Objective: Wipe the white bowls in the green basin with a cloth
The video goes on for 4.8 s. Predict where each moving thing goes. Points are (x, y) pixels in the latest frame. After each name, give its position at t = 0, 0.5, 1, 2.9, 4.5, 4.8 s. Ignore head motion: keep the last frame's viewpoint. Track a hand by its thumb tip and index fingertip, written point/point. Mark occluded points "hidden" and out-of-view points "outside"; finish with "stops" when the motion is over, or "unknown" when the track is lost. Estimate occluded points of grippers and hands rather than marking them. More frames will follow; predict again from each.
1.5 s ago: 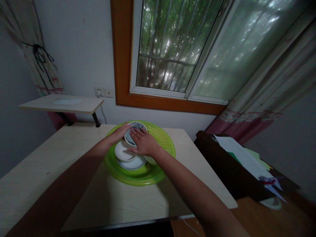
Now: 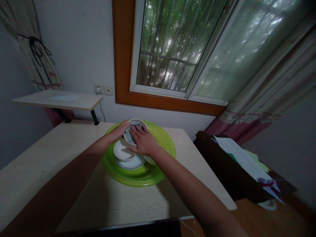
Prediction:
left hand: (131, 123)/(132, 125) (128, 121)/(128, 123) (126, 119)/(126, 120) unknown
right hand: (126, 149)/(129, 131) (126, 144)/(136, 136) (127, 148)/(127, 137) (130, 144)/(130, 130) (138, 136)/(135, 126) (137, 137)/(138, 138)

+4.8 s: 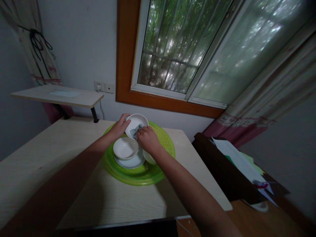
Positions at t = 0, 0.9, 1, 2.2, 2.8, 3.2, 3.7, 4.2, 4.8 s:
gray-blue cloth: (136, 132) (134, 129) (136, 128) (135, 130) (137, 132) (132, 137) (133, 131) (136, 130) (131, 135)
right hand: (138, 136)/(138, 137) (128, 145)/(128, 130) (130, 143)/(131, 128) (127, 148)/(127, 130) (135, 140)/(137, 136) (135, 144)/(133, 141) (128, 147)/(128, 130) (136, 139)/(136, 130) (130, 147)/(127, 136)

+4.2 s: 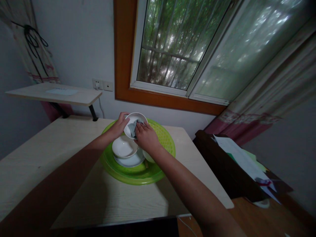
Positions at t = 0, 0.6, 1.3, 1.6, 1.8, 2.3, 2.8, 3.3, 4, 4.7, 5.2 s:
gray-blue cloth: (135, 128) (130, 134) (136, 129) (133, 133) (131, 133) (134, 126) (133, 129) (132, 126) (136, 123) (131, 126) (136, 123)
right hand: (135, 137)/(135, 128) (129, 146)/(126, 135) (137, 136)/(136, 132) (135, 137)/(135, 137) (132, 143)/(128, 134) (133, 140)/(133, 125) (129, 142)/(134, 133) (128, 142)/(128, 133) (132, 140)/(134, 124) (128, 145)/(126, 134) (128, 141)/(134, 124)

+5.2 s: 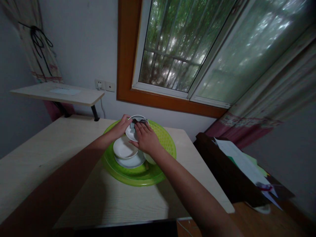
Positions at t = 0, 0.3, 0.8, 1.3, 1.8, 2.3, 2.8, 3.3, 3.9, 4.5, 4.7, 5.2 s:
right hand: (130, 142)/(135, 125) (132, 140)/(138, 136) (130, 145)/(128, 134) (129, 142)/(133, 125) (132, 141)/(136, 138) (129, 149)/(126, 132) (137, 139)/(136, 126) (135, 141)/(133, 135) (135, 134)/(136, 130) (134, 141)/(134, 135) (136, 138)/(134, 137) (139, 136)/(139, 137)

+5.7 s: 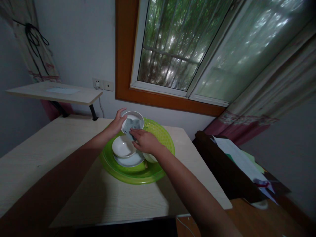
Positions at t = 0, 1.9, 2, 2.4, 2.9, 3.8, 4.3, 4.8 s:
gray-blue cloth: (131, 128) (131, 127) (135, 123) (137, 123) (135, 123) (134, 125) (138, 122) (136, 125)
left hand: (127, 115)/(126, 109) (127, 115)/(125, 113) (127, 115)/(125, 113) (128, 125)/(128, 115) unknown
right hand: (133, 142)/(129, 132) (132, 141)/(129, 132) (135, 137)/(132, 130) (139, 132)/(138, 131) (138, 133)/(136, 130) (137, 138)/(132, 131) (141, 130)/(138, 128) (139, 132)/(136, 131)

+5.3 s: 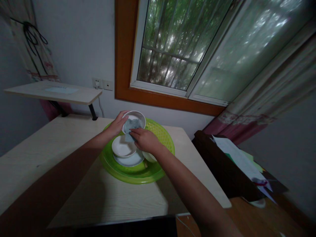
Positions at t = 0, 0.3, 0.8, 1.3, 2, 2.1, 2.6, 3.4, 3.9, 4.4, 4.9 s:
gray-blue cloth: (131, 128) (128, 130) (135, 122) (131, 129) (135, 123) (135, 123) (129, 129) (132, 127) (130, 128) (137, 121) (137, 127)
right hand: (134, 139)/(129, 134) (128, 146)/(124, 133) (139, 130)/(137, 129) (133, 140)/(126, 133) (133, 135)/(135, 128) (132, 135)/(135, 128) (128, 141)/(124, 132) (130, 140)/(128, 134) (129, 140)/(125, 133) (136, 132)/(136, 126) (140, 133)/(135, 129)

